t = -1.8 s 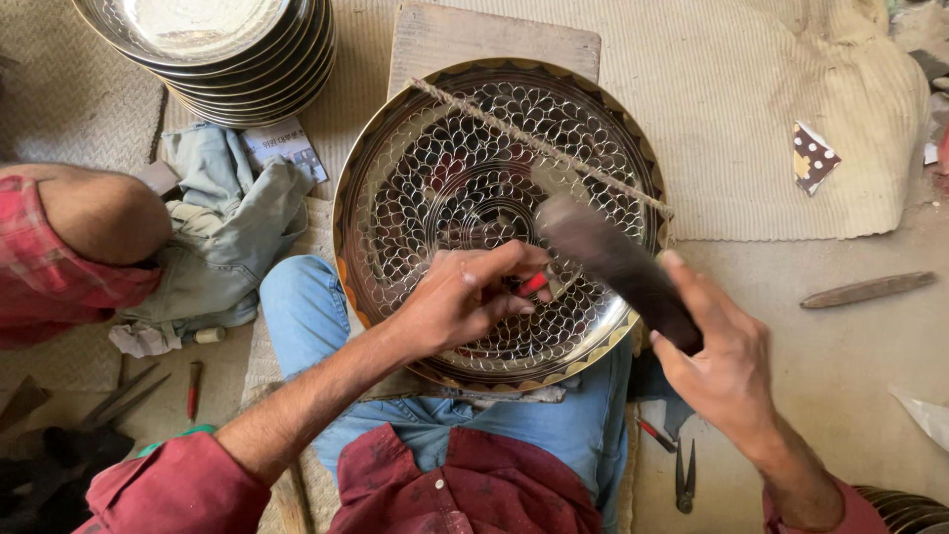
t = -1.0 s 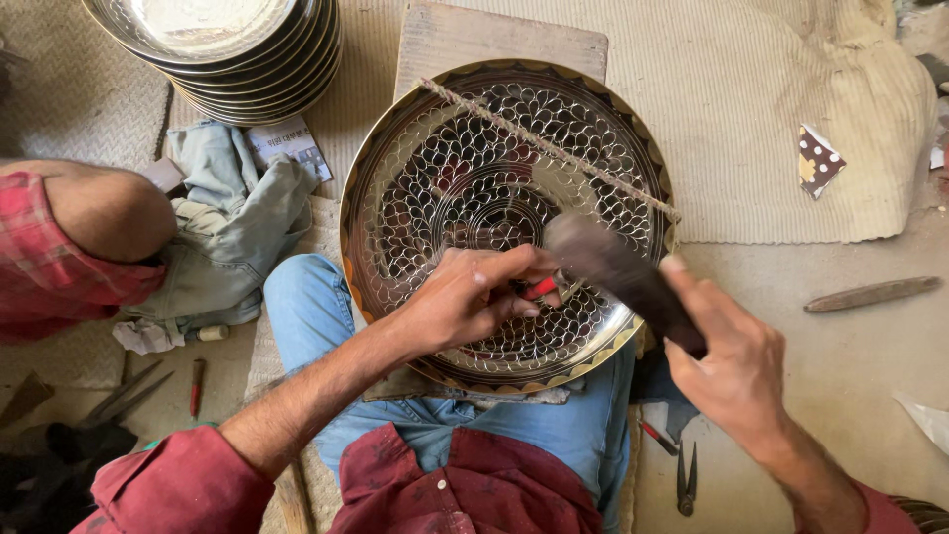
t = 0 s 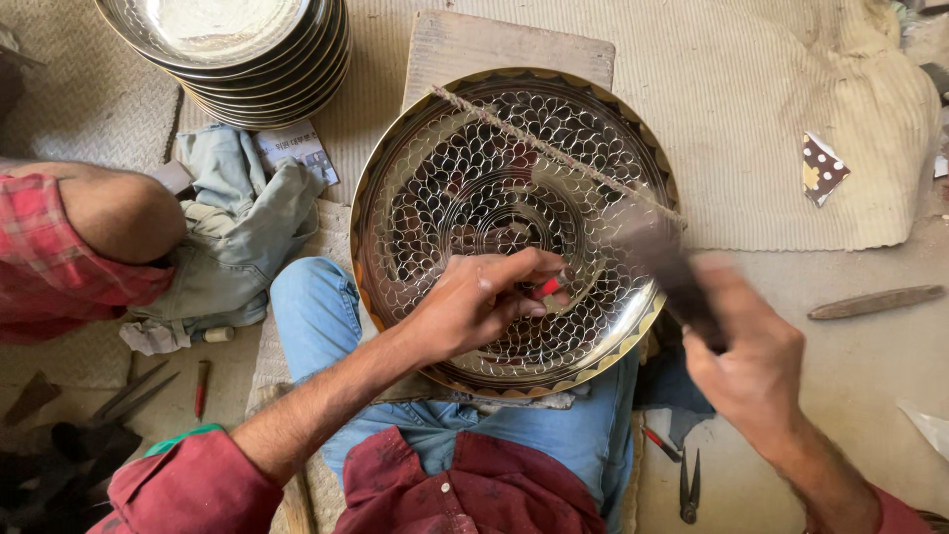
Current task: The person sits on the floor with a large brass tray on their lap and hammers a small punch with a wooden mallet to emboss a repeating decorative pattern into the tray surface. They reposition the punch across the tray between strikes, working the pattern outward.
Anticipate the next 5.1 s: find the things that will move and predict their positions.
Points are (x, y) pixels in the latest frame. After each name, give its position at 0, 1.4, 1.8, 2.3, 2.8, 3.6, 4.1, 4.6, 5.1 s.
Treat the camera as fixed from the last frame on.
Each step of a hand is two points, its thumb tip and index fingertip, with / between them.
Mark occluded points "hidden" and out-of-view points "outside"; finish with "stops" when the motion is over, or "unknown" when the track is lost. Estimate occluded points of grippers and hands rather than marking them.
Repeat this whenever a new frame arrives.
dark wooden mallet: (675, 279) (645, 316) (648, 318) (644, 310) (643, 309) (629, 314) (633, 305) (675, 266) (633, 308)
small red metal punch: (547, 288) (539, 296) (539, 297) (534, 289) (503, 297) (509, 301) stops
left hand: (539, 305)/(559, 268) (535, 316)/(539, 289) (531, 315)/(540, 284) (520, 307)/(544, 268) (504, 316)/(509, 278) (509, 317)/(517, 281) stops
right hand: (685, 337)/(688, 254) (670, 352)/(688, 273) (677, 351)/(687, 274) (674, 344)/(677, 273) (692, 340)/(662, 272) (666, 347)/(644, 271) (671, 347)/(660, 260) (677, 342)/(682, 258) (681, 340)/(669, 261)

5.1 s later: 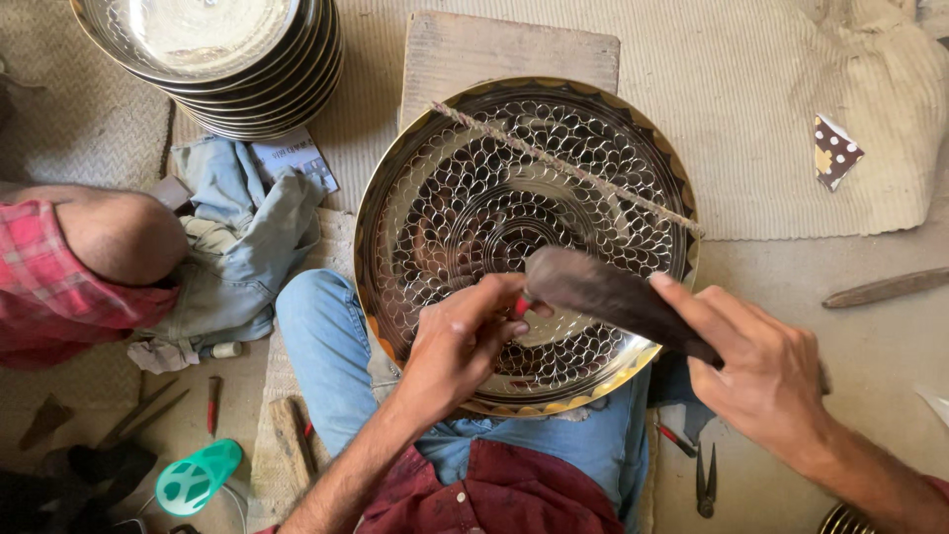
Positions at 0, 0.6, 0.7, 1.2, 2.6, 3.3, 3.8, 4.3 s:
dark wooden mallet: (645, 311) (656, 300) (658, 301) (658, 274) (640, 260) (647, 312) (652, 308) (703, 402)
small red metal punch: (520, 306) (483, 317) (489, 321) (492, 320) (497, 318) (493, 332) stops
left hand: (518, 323)/(531, 289) (499, 333)/(478, 299) (502, 335)/(488, 305) (502, 337)/(490, 303) (500, 335)/(496, 302) (497, 339)/(489, 319) (498, 333)/(479, 322) (506, 353)/(488, 301)
right hand: (696, 342)/(682, 263) (709, 331)/(664, 258) (715, 327)/(661, 256) (690, 304)/(693, 228) (680, 326)/(639, 246) (684, 331)/(625, 250) (682, 328)/(612, 249) (620, 402)/(690, 372)

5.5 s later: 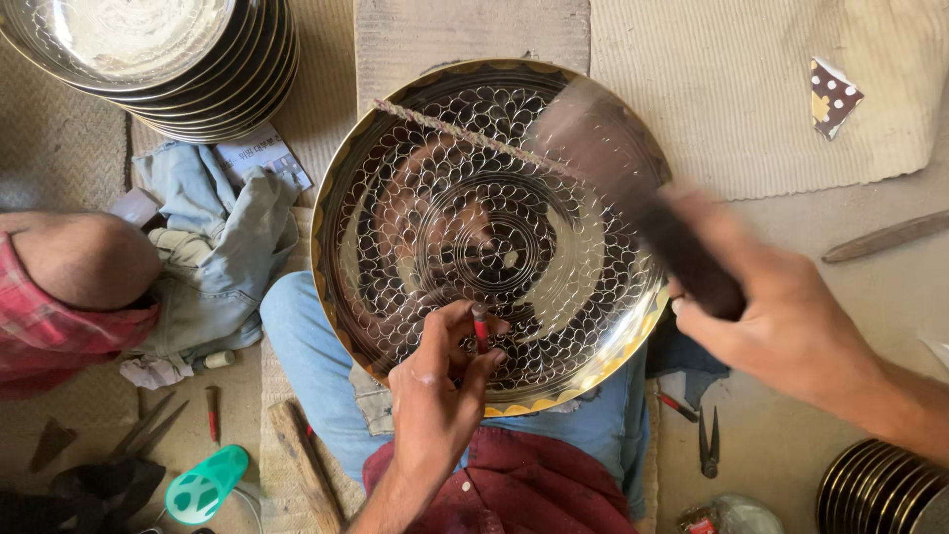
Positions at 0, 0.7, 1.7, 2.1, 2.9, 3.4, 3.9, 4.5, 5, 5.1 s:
dark wooden mallet: (660, 220) (652, 306) (614, 286) (644, 232) (637, 309) (629, 311) (640, 282) (643, 280) (653, 263) (620, 311)
left hand: (493, 352)/(468, 308) (494, 355)/(471, 307) (490, 351)/(478, 307) (490, 347)/(468, 306) (488, 345)/(482, 298) (489, 347)/(484, 297) (489, 347)/(489, 300) (486, 348)/(488, 303) (490, 339)/(482, 293) (485, 334)/(478, 296)
right hand: (681, 307)/(671, 200) (693, 329)/(596, 263) (666, 325)/(594, 239) (668, 331)/(629, 208) (681, 355)/(631, 265) (674, 358)/(631, 255) (680, 353)/(668, 248) (682, 354)/(668, 236) (683, 328)/(673, 248) (681, 368)/(625, 274)

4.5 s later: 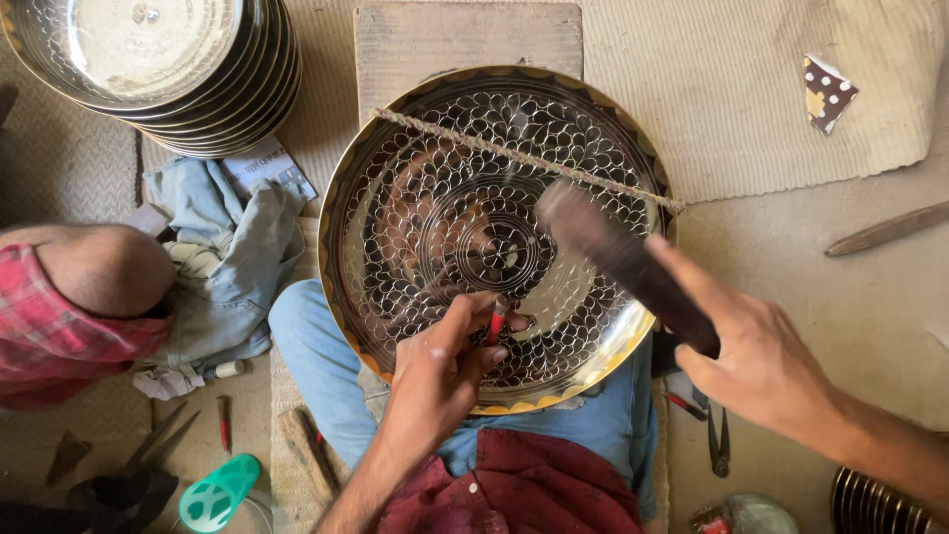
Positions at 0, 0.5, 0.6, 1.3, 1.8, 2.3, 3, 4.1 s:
dark wooden mallet: (644, 277) (653, 261) (622, 309) (714, 327) (632, 298) (621, 305) (615, 286) (625, 276)
small red metal punch: (497, 322) (490, 318) (483, 316) stops
left hand: (492, 349)/(492, 304) (495, 339)/(486, 294) (490, 335)/(481, 298) (488, 333)/(475, 288) (488, 338)/(474, 294) (485, 339)/(472, 293) (482, 335)/(475, 291) (480, 333)/(477, 292)
right hand: (686, 350)/(666, 233) (685, 323)/(672, 245) (685, 363)/(626, 272) (643, 376)/(696, 338) (664, 340)/(673, 277) (660, 344)/(627, 254) (672, 347)/(634, 237) (682, 345)/(627, 253)

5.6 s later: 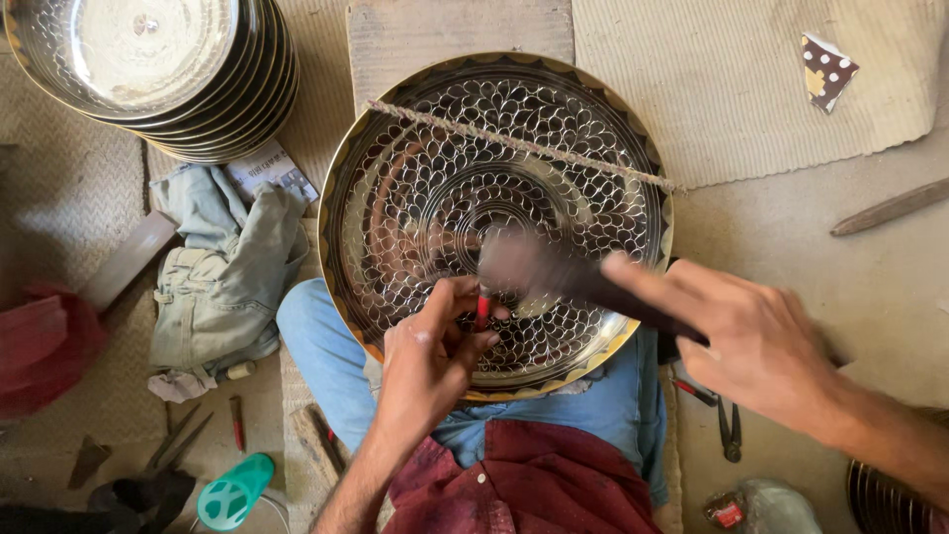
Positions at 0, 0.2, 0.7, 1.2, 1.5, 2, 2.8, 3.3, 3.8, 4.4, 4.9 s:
dark wooden mallet: (635, 297) (623, 290) (637, 300) (634, 259) (644, 301) (638, 291) (636, 286) (632, 284) (642, 307) (654, 251) (724, 328)
left hand: (490, 336)/(473, 287) (488, 335)/(475, 287) (491, 333)/(481, 286) (491, 334)/(480, 288) (488, 335)/(483, 285) (490, 332)/(475, 288) (489, 339)/(485, 289) (488, 339)/(486, 288) (490, 337)/(491, 290) (487, 334)/(483, 287) (507, 312)/(483, 275)
right hand: (688, 338)/(622, 247) (691, 344)/(619, 251) (683, 338)/(622, 232) (681, 333)/(639, 222) (690, 331)/(628, 243) (690, 329)/(641, 237) (690, 349)/(652, 242) (685, 362)/(632, 264) (680, 347)/(632, 249) (678, 338)/(637, 242) (628, 339)/(699, 307)

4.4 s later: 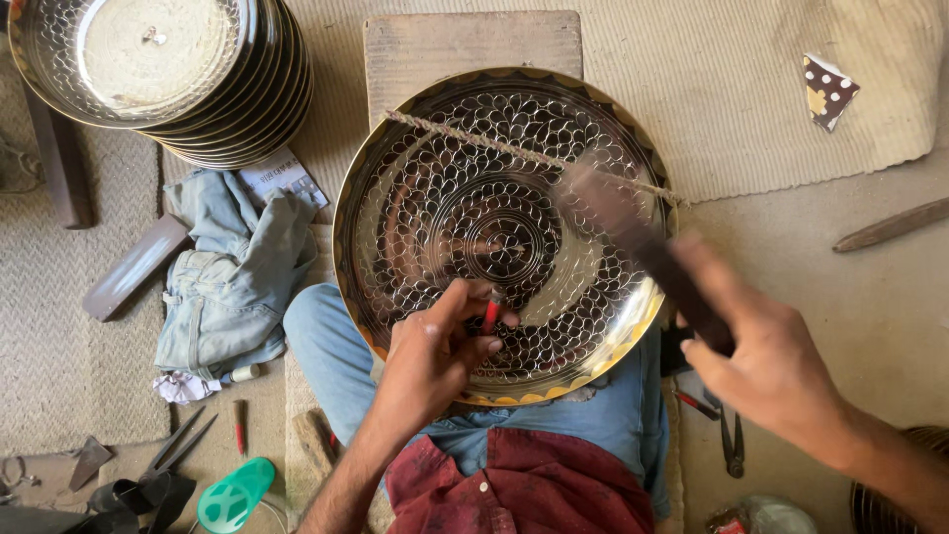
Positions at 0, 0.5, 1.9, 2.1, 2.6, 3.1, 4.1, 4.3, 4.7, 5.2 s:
dark wooden mallet: (658, 264) (728, 341) (640, 295) (642, 297) (635, 271) (642, 258) (674, 250) (638, 292) (666, 258) (650, 255)
small red metal punch: (491, 311) (492, 305) (514, 308) (515, 308) (519, 307) (520, 307) (516, 303) (505, 294) (525, 302) (516, 294)
left hand: (492, 343)/(488, 296) (512, 322)/(489, 284) (516, 330)/(515, 293) (518, 328)/(513, 299) (513, 326)/(519, 290) (515, 326)/(524, 289) (517, 325)/(514, 285) (510, 303)/(510, 274) (523, 317)/(529, 285) (520, 318)/(515, 279)
right hand: (682, 351)/(642, 254) (631, 351)/(703, 320) (673, 319)/(652, 237) (675, 318)/(651, 236) (675, 323)/(657, 233) (682, 322)/(643, 245) (686, 320)/(684, 228) (690, 315)/(647, 246) (715, 286)/(707, 215) (672, 313)/(683, 223)

